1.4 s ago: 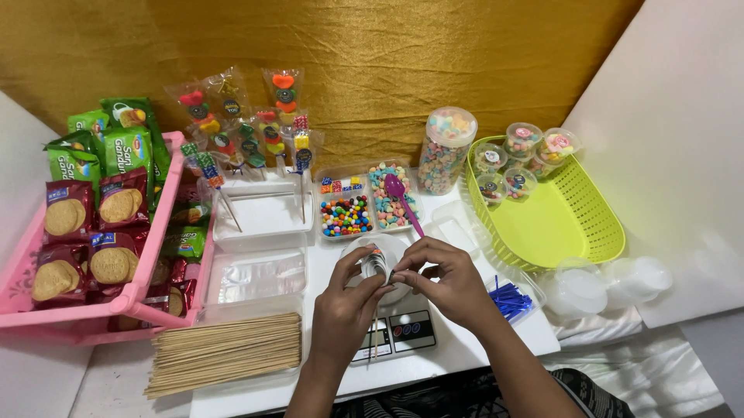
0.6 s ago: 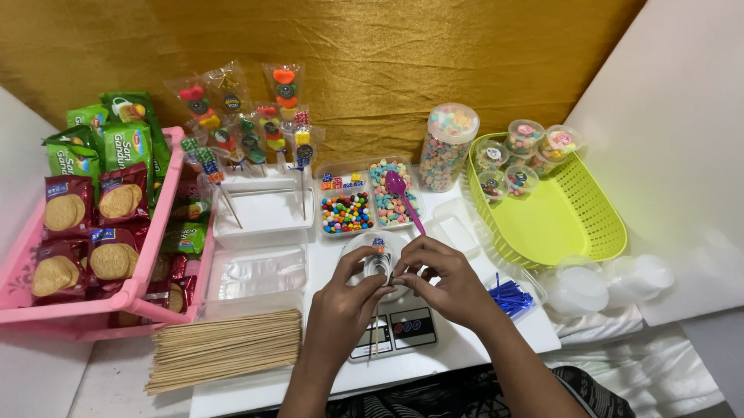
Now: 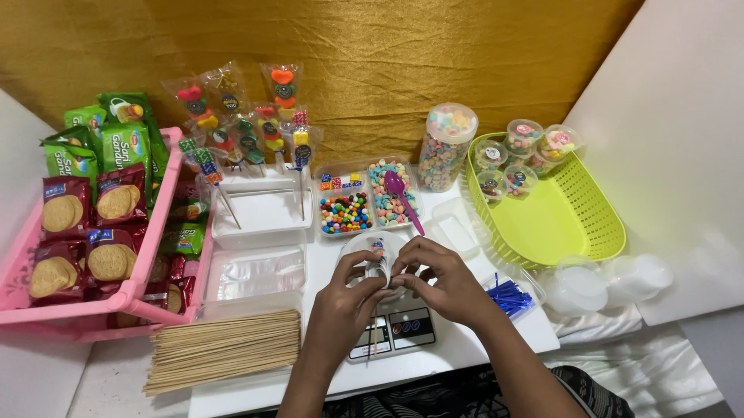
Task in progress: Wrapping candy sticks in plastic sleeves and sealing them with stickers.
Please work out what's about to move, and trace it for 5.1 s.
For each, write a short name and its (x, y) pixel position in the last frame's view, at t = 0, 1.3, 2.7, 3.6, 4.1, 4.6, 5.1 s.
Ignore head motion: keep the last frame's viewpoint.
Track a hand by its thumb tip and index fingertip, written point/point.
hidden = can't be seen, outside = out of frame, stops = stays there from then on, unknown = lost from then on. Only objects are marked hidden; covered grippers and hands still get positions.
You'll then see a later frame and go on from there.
right hand: (394, 279)/(393, 276) (393, 281)/(392, 281) (391, 279)/(381, 267) (390, 281)/(387, 271) (390, 287)/(389, 277) (388, 291)/(388, 285) (387, 296)/(385, 288)

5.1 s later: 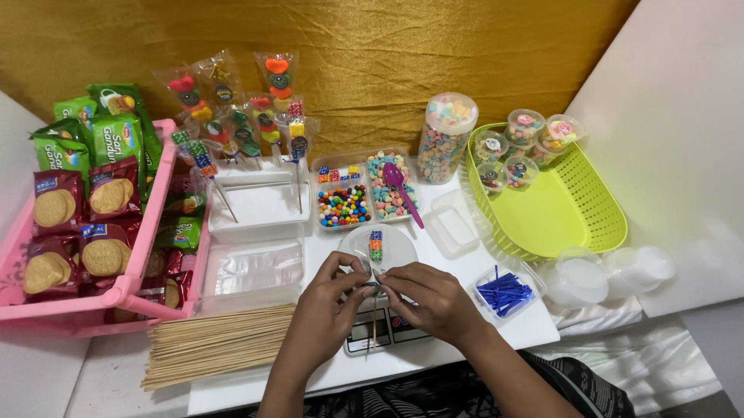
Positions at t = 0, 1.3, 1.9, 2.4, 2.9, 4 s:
roll of round black stickers: (369, 271) (370, 274) (369, 274) (369, 273) (369, 273) (459, 224)
single round black sticker: hidden hidden hidden hidden (403, 252) (488, 204)
left hand: (371, 288)/(376, 285) (373, 284)/(376, 285) (373, 284)/(376, 289) (373, 284)/(374, 292) (379, 277)/(378, 278) (455, 227)/(453, 214)
right hand: (385, 290)/(383, 282) (389, 279)/(389, 272) (390, 280)/(387, 273) (387, 282)/(385, 273) (412, 255)/(410, 254) (501, 206)/(496, 207)

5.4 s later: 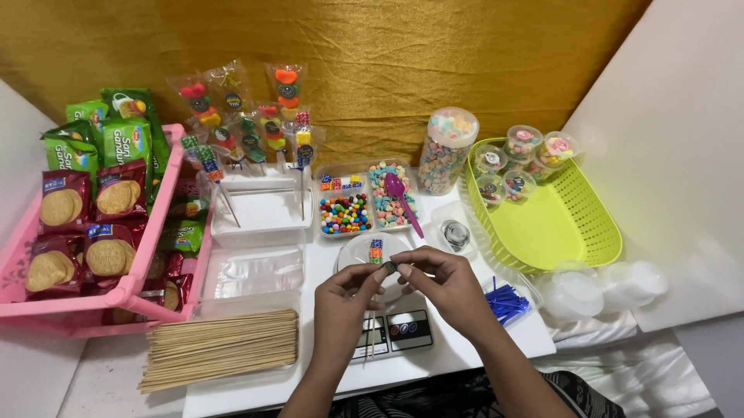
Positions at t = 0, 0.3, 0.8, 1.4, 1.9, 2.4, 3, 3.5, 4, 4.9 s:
dice candy skewer in plastic sleeve: (375, 257) (375, 257) (375, 257) (375, 257) (375, 257) (375, 257) (375, 257) (375, 260) (380, 267) (405, 278)
single round black sticker: (389, 267) (391, 272) (392, 272) (391, 274) (393, 273) (391, 270) (399, 258) (406, 254) (404, 258) (412, 266)
left hand: (382, 273)/(384, 267) (387, 277)/(388, 271) (388, 278)/(389, 274) (389, 278)/(389, 276) (388, 279)/(387, 275) (386, 277)/(386, 273) (379, 272)/(376, 250) (383, 271)/(360, 258) (375, 280)/(367, 270) (407, 290)/(409, 269)
right hand: (401, 268)/(390, 259) (397, 270)/(396, 271) (396, 271)/(396, 270) (395, 273)/(397, 270) (406, 263)/(412, 240) (403, 267)/(400, 245) (407, 257)/(404, 256) (410, 254)/(408, 248) (406, 258)/(406, 250) (416, 262)/(411, 258)

